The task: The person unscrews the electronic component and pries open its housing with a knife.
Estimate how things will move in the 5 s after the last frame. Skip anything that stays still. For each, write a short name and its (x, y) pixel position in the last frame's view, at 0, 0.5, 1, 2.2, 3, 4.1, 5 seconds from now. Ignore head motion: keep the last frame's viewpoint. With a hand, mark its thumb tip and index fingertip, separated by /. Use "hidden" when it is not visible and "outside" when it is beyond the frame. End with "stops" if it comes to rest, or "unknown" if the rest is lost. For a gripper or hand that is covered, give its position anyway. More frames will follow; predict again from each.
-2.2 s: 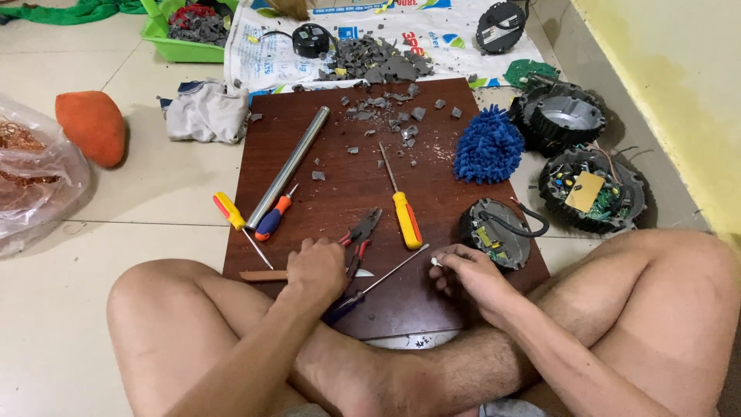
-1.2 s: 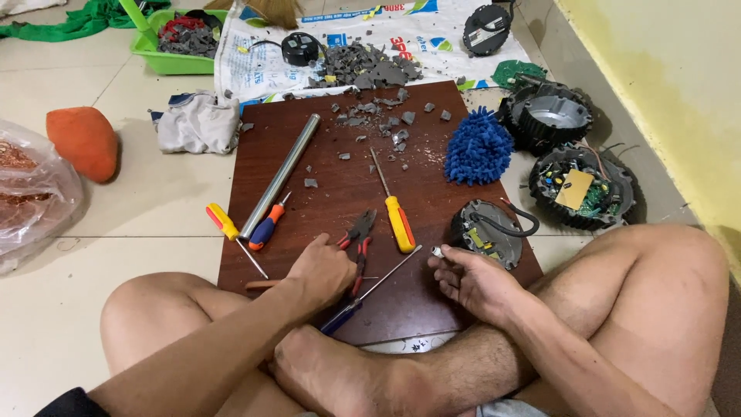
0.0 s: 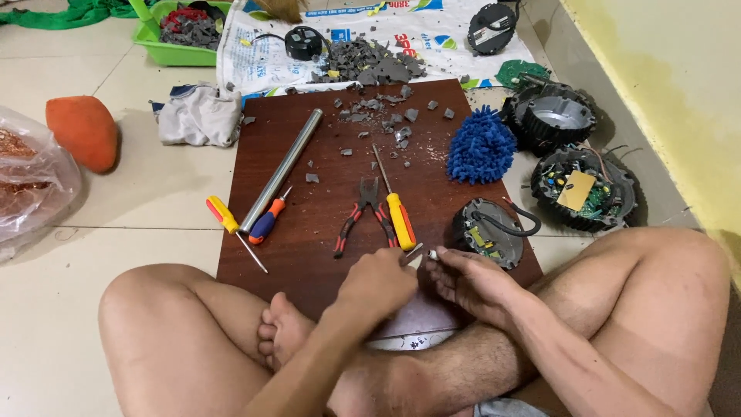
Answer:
wooden-handled knife: (376, 284) (344, 308) (346, 303) (355, 301) (341, 318) (358, 302) (365, 306)
left hand: (407, 272)/(405, 270) (415, 270)/(411, 270) (405, 275)/(405, 284) (415, 267)/(406, 257) (413, 271)/(411, 273) (406, 268)/(407, 279) (418, 275)/(417, 284)
right hand: (439, 247)/(432, 253) (435, 245)/(432, 257) (432, 252)/(431, 266) (436, 250)/(429, 257) (434, 255)/(429, 252) (437, 265)/(433, 252) (435, 269)/(434, 254)

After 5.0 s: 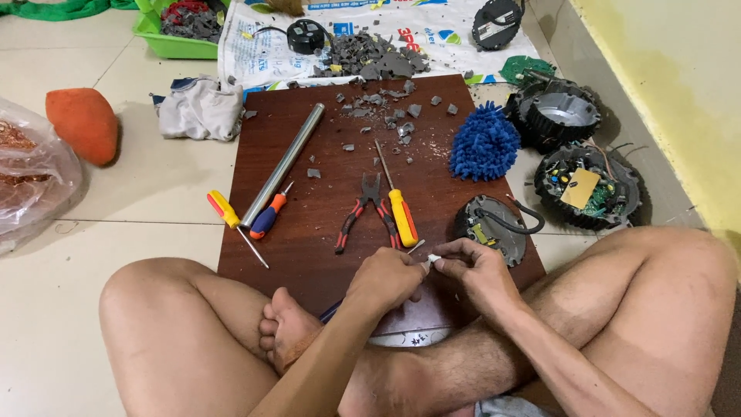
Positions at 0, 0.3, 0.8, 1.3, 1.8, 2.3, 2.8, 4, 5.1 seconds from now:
wooden-handled knife: (368, 303) (368, 304) (340, 314) (339, 323) (339, 324) (343, 320) (342, 322) (341, 324) (338, 331)

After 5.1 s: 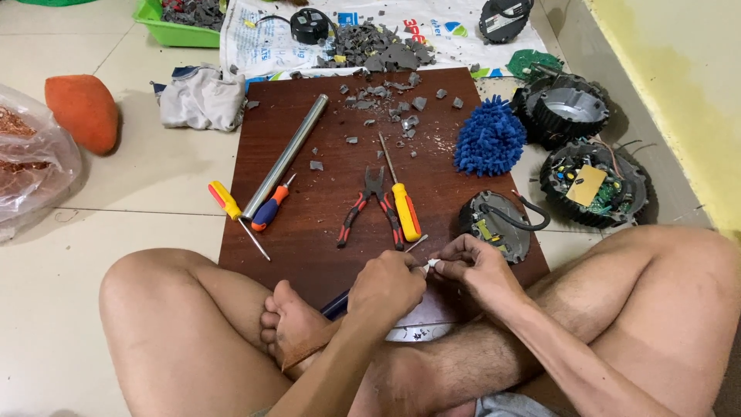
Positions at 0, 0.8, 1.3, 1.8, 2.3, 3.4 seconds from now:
wooden-handled knife: (339, 324) (372, 304) (298, 273) (260, 254) (267, 241) (315, 257)
small white electronic component: (433, 263) (548, 182) hidden hidden hidden hidden
round black motor housing with cable: (496, 226) (496, 226) (496, 226) (469, 236) (480, 225) (489, 220)
long screwdriver with dark blue handle: (337, 306) (337, 306) (337, 306) (337, 306) (337, 306) (402, 269)
left hand: (414, 275)/(417, 273) (397, 282)/(398, 289) (364, 210)/(352, 226) (291, 213)/(286, 211) (314, 209)/(320, 202) (396, 276)/(393, 264)
right hand: (437, 266)/(441, 255) (563, 175)/(550, 185) (501, 224)/(525, 211) (495, 221)/(509, 215) (497, 214)/(512, 215) (507, 210)/(531, 203)

